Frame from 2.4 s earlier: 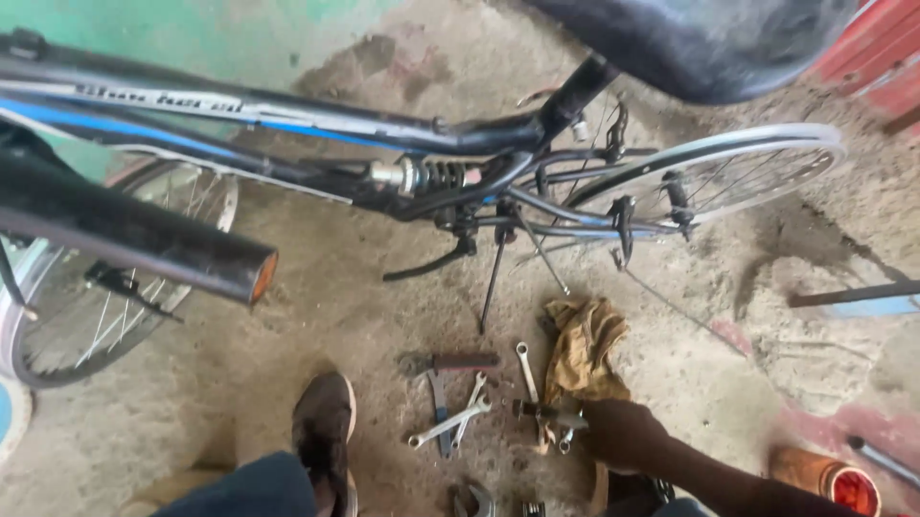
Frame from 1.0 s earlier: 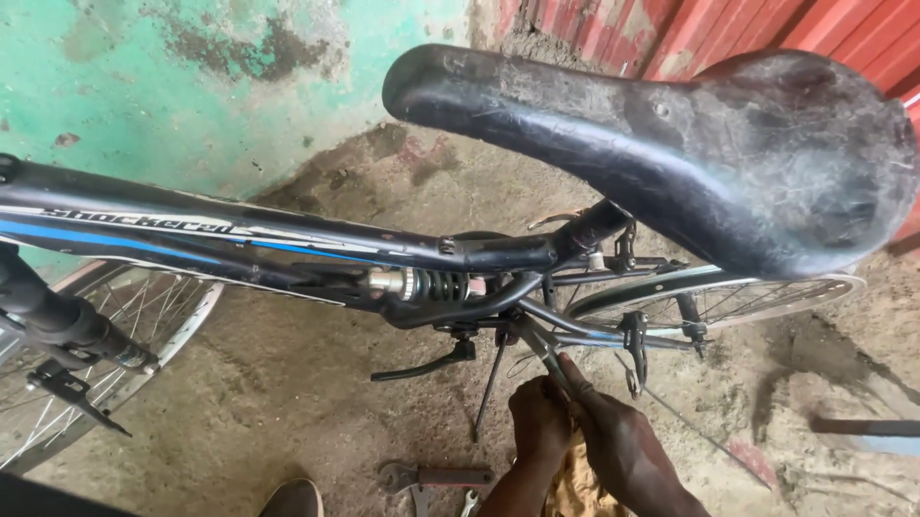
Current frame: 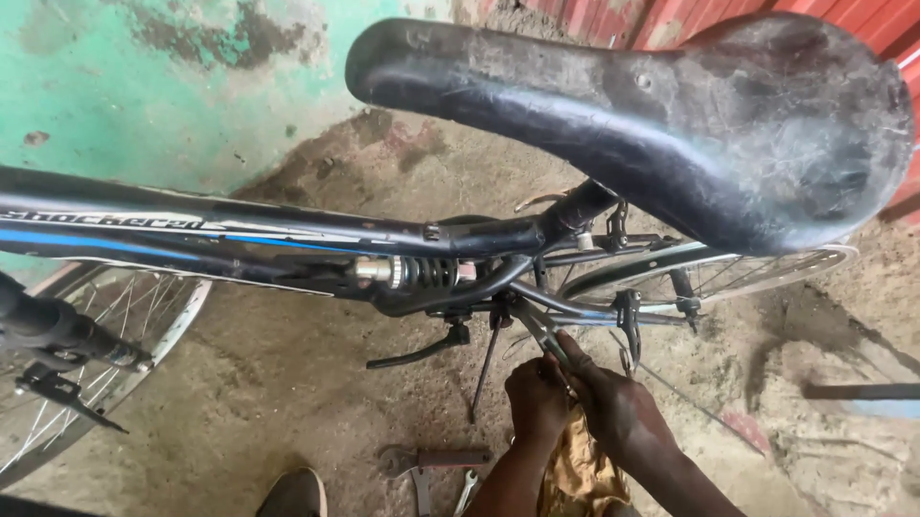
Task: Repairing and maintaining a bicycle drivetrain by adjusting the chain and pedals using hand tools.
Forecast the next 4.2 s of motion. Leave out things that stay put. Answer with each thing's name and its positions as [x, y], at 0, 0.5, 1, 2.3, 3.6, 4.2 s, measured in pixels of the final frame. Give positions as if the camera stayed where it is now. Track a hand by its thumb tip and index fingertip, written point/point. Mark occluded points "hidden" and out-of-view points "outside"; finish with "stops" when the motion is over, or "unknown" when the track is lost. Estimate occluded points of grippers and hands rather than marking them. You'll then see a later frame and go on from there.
steel claw hammer: [555, 349] [597, 397] [632, 435] stops
long silver hex key: hidden [542, 340] [533, 327] [532, 328] [529, 322] [528, 319]
black and blue bicycle: [417, 271] [417, 271] [435, 282] [445, 276] [456, 287] [455, 286]
left hand: [546, 359]/[560, 385] [521, 337]/[557, 360] [528, 330]/[553, 370] [519, 324]/[548, 363] [515, 326]/[544, 368] [513, 325]/[537, 367]

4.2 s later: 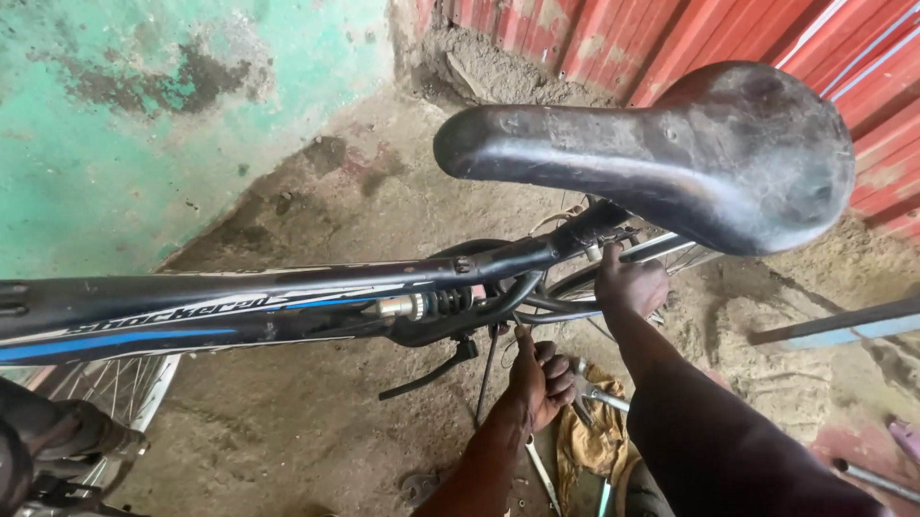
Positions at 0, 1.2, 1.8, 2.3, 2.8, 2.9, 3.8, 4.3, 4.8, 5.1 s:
long silver hex key: [519, 323] [521, 357] [521, 357] [521, 357] [508, 325] [502, 323] [507, 325] [508, 330] stops
black and blue bicycle: [437, 302] [421, 284] [404, 271] [399, 266] [408, 266] [414, 276] [412, 276] [421, 273] stops
left hand: [508, 331]/[538, 366] [469, 293]/[415, 287] [474, 272]/[387, 280] [458, 267]/[386, 269] [433, 257]/[382, 245] [443, 255]/[391, 251] [455, 282]/[405, 265] [458, 262]/[425, 263] [466, 258]/[446, 237] [466, 290]/[427, 258]
right hand: [612, 243]/[620, 275] [625, 352]/[638, 350] [494, 404]/[487, 405] [541, 371]/[530, 371] [514, 338]/[500, 349] [511, 330]/[493, 344] [516, 335]/[507, 338] [517, 343]/[510, 342] [517, 332]/[506, 346] [510, 360]/[506, 348]

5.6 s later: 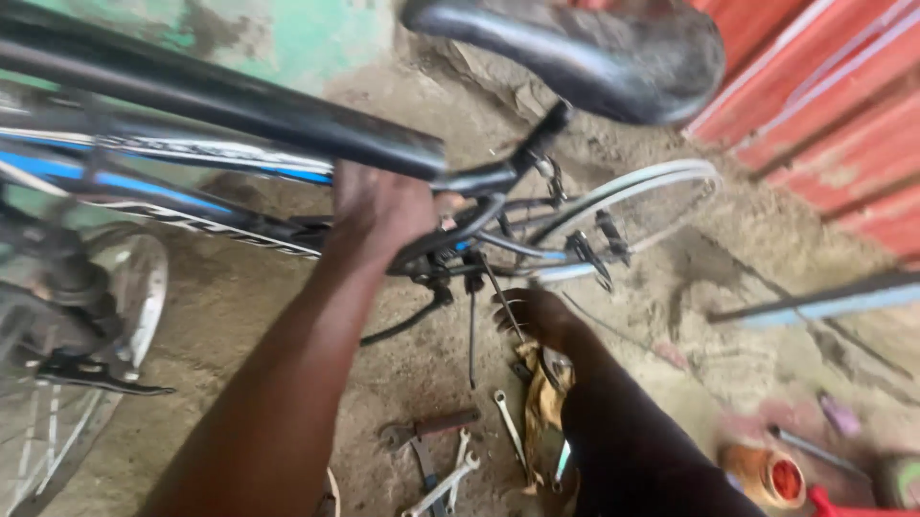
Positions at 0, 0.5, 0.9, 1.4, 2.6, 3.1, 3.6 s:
steel claw hammer: [590, 374] [585, 371] [581, 372] [493, 315] [635, 371] [550, 367] [530, 368]
left hand: [460, 199]/[421, 164] [456, 191]/[409, 184] [456, 181]/[451, 136] [462, 184]/[435, 153] [454, 192]/[422, 157] [452, 190]/[418, 198] [453, 179]/[431, 186]
right hand: [520, 301]/[504, 307] [595, 378]/[601, 375] [573, 408]/[588, 408] [510, 352]/[519, 307] [617, 396]/[598, 396] [548, 404]/[551, 393] [520, 410]/[524, 406]

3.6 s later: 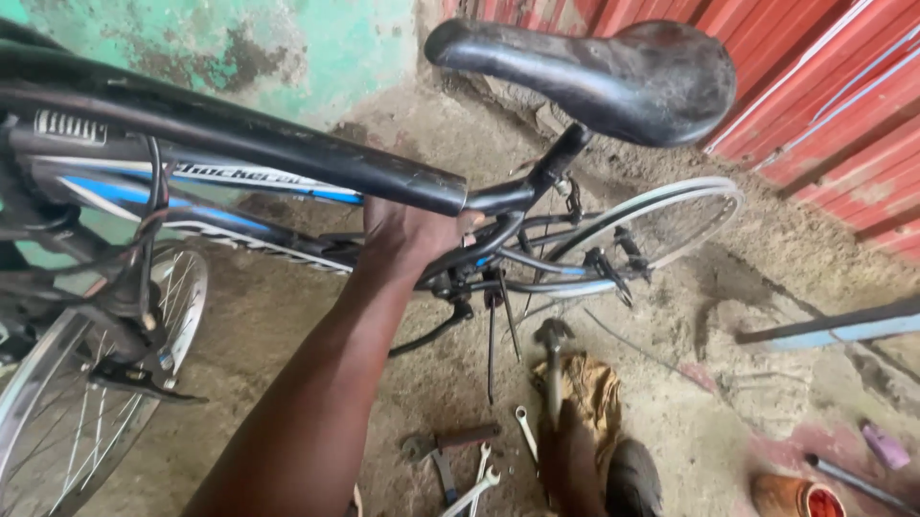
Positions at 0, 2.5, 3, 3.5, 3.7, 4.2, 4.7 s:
steel claw hammer: [553, 376] hidden [516, 462] stops
long silver hex key: [510, 317] [510, 317] [488, 299] [500, 287] [496, 285] [407, 453] [407, 453]
long dark hex key: [490, 355] [490, 355] [490, 355] [490, 355] [490, 355] [490, 355] [514, 323]
left hand: [479, 196]/[458, 202] [488, 197]/[464, 174] [484, 203]/[460, 184] [481, 207]/[455, 192] [481, 213]/[454, 199] [490, 205]/[455, 189] [487, 202]/[445, 209]

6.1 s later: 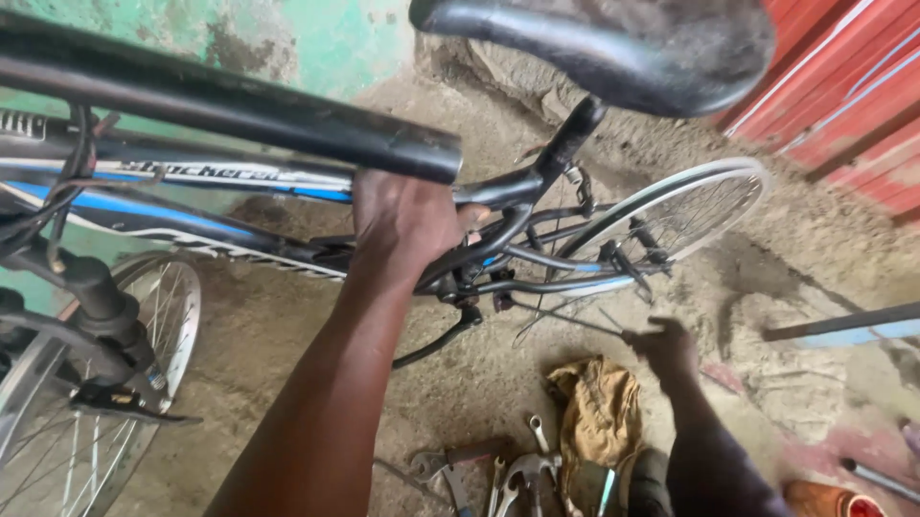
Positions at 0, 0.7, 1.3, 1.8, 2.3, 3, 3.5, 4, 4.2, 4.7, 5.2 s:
long dark hex key: [571, 320] [577, 315] [594, 303] [592, 306] [577, 299] [573, 300] [577, 302] [574, 299] [584, 297] [566, 319] [566, 319]
left hand: [477, 213]/[439, 190] [480, 228]/[430, 212] [474, 218]/[415, 200] [476, 216]/[423, 180] [488, 214]/[424, 183] [471, 218]/[413, 195] [466, 223]/[416, 209] [479, 220]/[420, 204] [486, 223]/[422, 210] [481, 223]/[420, 206] [486, 205]/[423, 200]
right hand: [637, 332]/[650, 326] [638, 313]/[612, 306] [645, 307]/[613, 282] [638, 310]/[611, 279] [624, 297]/[603, 279] [622, 283]/[606, 276] [637, 297]/[606, 280] [626, 285]/[608, 277] [613, 289]/[615, 272] [616, 334]/[585, 337] unknown

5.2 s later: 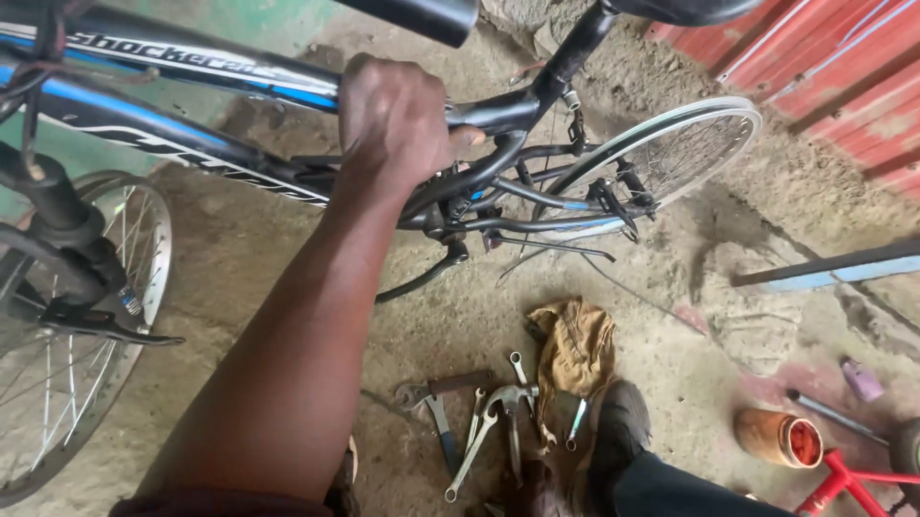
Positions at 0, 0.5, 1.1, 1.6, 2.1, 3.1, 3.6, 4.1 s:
steel claw hammer: [513, 428] [524, 399] [522, 389] stops
long silver hex key: [391, 408] [391, 408] hidden hidden [509, 215] [516, 223] [514, 214] [520, 230]
left hand: [477, 124]/[411, 113] [484, 131]/[425, 104] [486, 130]/[429, 101] [488, 123]/[431, 64] [468, 136]/[434, 93] [466, 135]/[425, 99] [470, 131]/[422, 116] [466, 128]/[427, 99]

